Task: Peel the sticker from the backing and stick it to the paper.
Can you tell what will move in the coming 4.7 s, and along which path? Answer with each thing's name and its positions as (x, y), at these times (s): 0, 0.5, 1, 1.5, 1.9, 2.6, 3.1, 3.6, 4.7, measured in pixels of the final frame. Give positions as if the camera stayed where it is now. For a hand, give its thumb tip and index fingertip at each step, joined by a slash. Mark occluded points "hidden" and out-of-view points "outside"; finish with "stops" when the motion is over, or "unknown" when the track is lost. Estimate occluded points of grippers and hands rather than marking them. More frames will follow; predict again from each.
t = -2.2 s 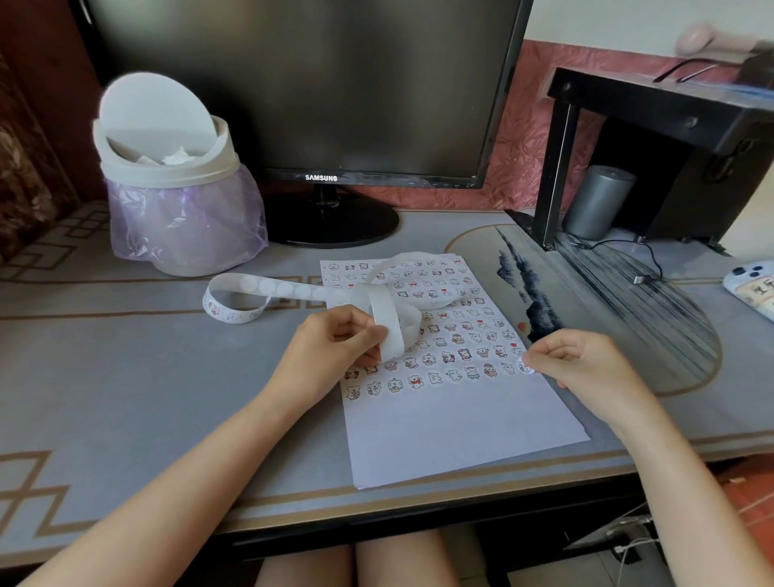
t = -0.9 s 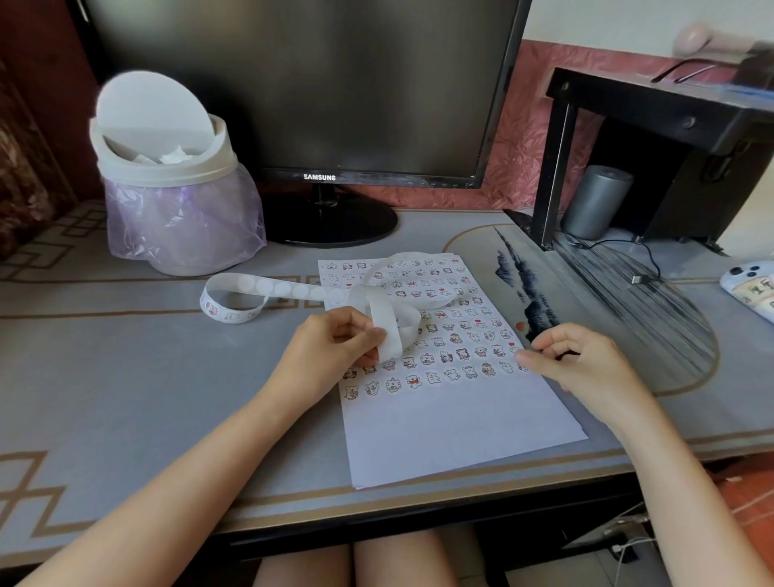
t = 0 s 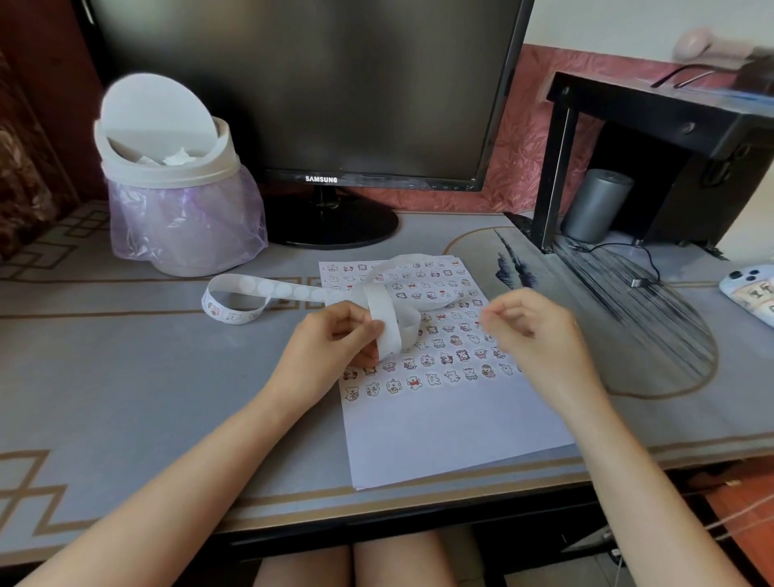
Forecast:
white sticker backing strip: (381, 312) (365, 298) (371, 304) (374, 302) (373, 299) (377, 317) stops
small cartoon sticker: hidden (375, 332) (381, 321) (384, 321) (385, 322) (360, 414) stops
left hand: (380, 323)/(376, 334) (359, 294)/(361, 304) (367, 298)/(372, 317) (375, 311)/(374, 317) (375, 311)/(373, 317) (375, 324)/(370, 329) stops
right hand: (479, 315)/(480, 315) (377, 325)/(380, 317) (382, 320)/(383, 307) (385, 319)/(387, 314) (387, 320)/(387, 318) (353, 406)/(362, 407) (351, 402)/(358, 409) (352, 404)/(360, 406) (348, 396)/(371, 387)

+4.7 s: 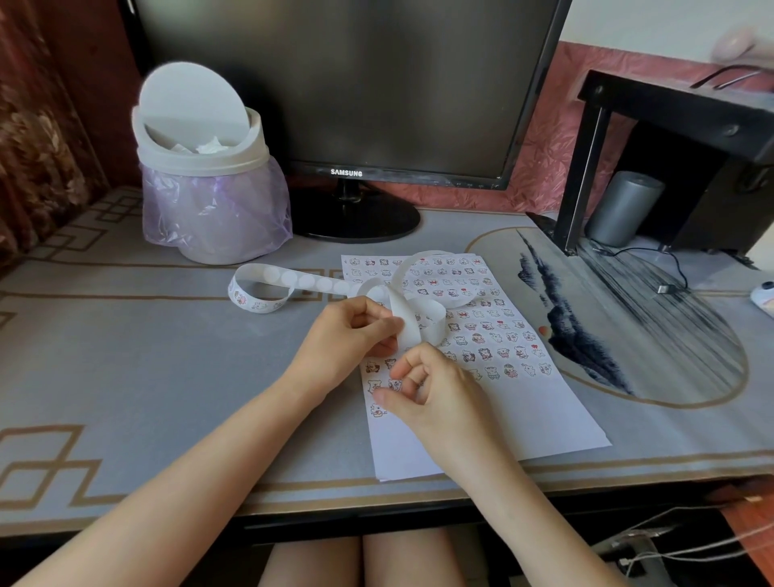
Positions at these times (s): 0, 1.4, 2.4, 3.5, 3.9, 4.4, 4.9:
white sticker backing strip: (403, 315) (408, 299) (404, 307) (406, 315) stops
small cartoon sticker: hidden (413, 319) (417, 326) (401, 405) stops
left hand: (399, 321)/(394, 326) (404, 306)/(405, 315) (397, 311)/(399, 323) stops
right hand: (371, 388)/(394, 381) (415, 317)/(419, 308) (417, 330)/(421, 329) (399, 394)/(403, 398) (396, 396)/(403, 399) (400, 389)/(410, 379) (394, 388)/(410, 377)

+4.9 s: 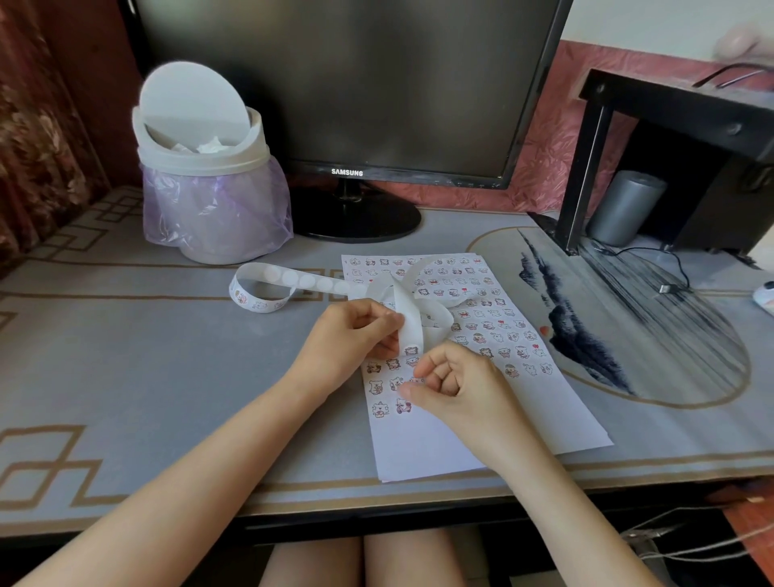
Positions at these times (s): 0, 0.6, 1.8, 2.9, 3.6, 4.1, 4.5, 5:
small cartoon sticker: (411, 351) (409, 339) (412, 327) (425, 400) stops
right hand: (395, 388)/(412, 377) (423, 327)/(431, 319) (416, 325)/(416, 319) (416, 391)/(422, 391) (416, 390)/(424, 394) (423, 387)/(435, 373) (415, 382)/(432, 372) (433, 335)/(439, 330)

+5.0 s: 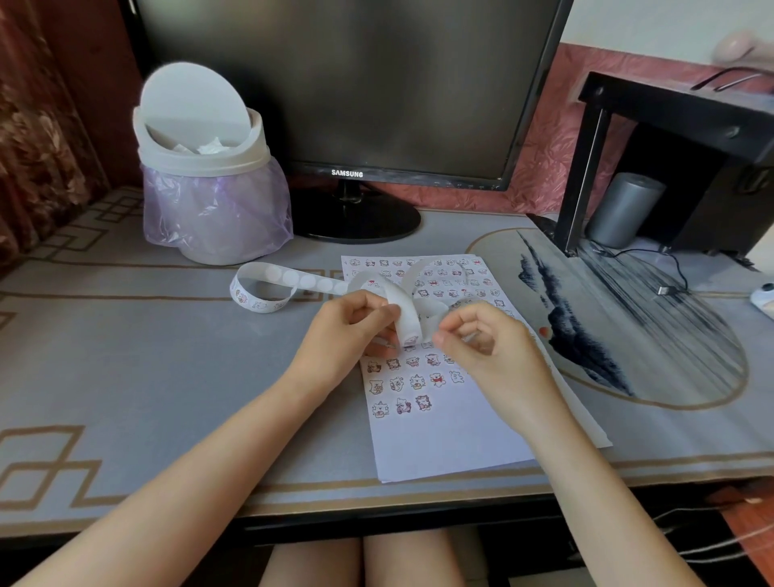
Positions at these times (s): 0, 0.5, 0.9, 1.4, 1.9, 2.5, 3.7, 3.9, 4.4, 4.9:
small cartoon sticker: (410, 341) (414, 327) (415, 330) (415, 335) (442, 388) (444, 398) stops
left hand: (397, 306)/(396, 320) (404, 299)/(406, 318) (409, 311)/(408, 325) (406, 312)/(405, 327) (405, 319)/(403, 333) (404, 321)/(401, 337) (406, 322)/(402, 337) (405, 321)/(401, 336) (402, 317)/(400, 332) (399, 299)/(400, 317)
right hand: (432, 336)/(439, 331) (415, 325)/(418, 317) (416, 328)/(420, 319) (416, 335)/(418, 332) (437, 384)/(443, 381) (437, 391)/(443, 388) (446, 384)/(450, 377) (433, 384)/(450, 374) (448, 381)/(452, 372) (416, 343)/(427, 331)

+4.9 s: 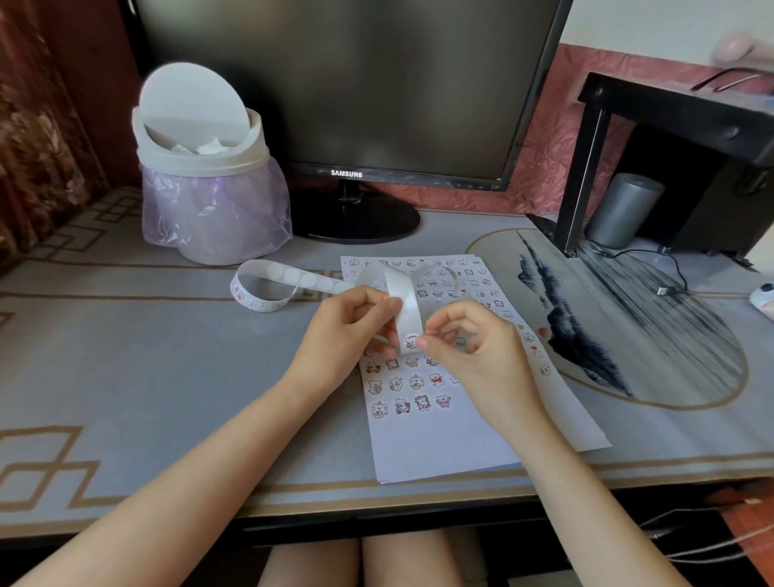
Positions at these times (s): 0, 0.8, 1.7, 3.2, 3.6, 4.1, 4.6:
small cartoon sticker: (411, 341) (418, 334) (420, 333) (464, 396) stops
left hand: (398, 299)/(400, 317) (416, 319)/(414, 328) (417, 321)/(416, 327) (410, 327)/(406, 339) stops
right hand: (415, 343)/(427, 332) (423, 331)/(425, 326) (419, 335)/(423, 331) (454, 388)/(462, 387) (455, 390)/(464, 389) (463, 387)/(475, 373) (459, 380)/(474, 371)

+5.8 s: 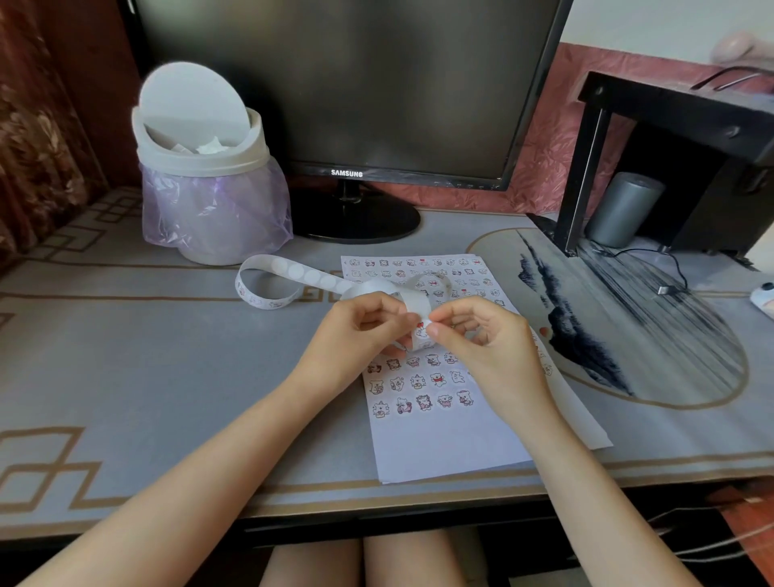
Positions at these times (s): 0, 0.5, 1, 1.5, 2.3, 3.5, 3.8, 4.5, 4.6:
small cartoon sticker: (423, 329) (424, 333) (442, 341) (487, 389) (485, 395) stops
left hand: (415, 315)/(414, 325) (417, 319)/(417, 328) (408, 316)/(408, 330) (410, 324)/(407, 339) (411, 325)/(407, 341) (410, 326)/(409, 340) (410, 322)/(408, 337) (416, 313)/(417, 328) (418, 322)/(416, 331)
right hand: (426, 327)/(429, 318) (426, 330)/(427, 323) (445, 343)/(448, 340) (479, 383)/(485, 381) (477, 389)/(483, 387) (475, 384)/(491, 373) (485, 367)/(491, 363) (432, 326)/(435, 317) (432, 326)/(433, 318)

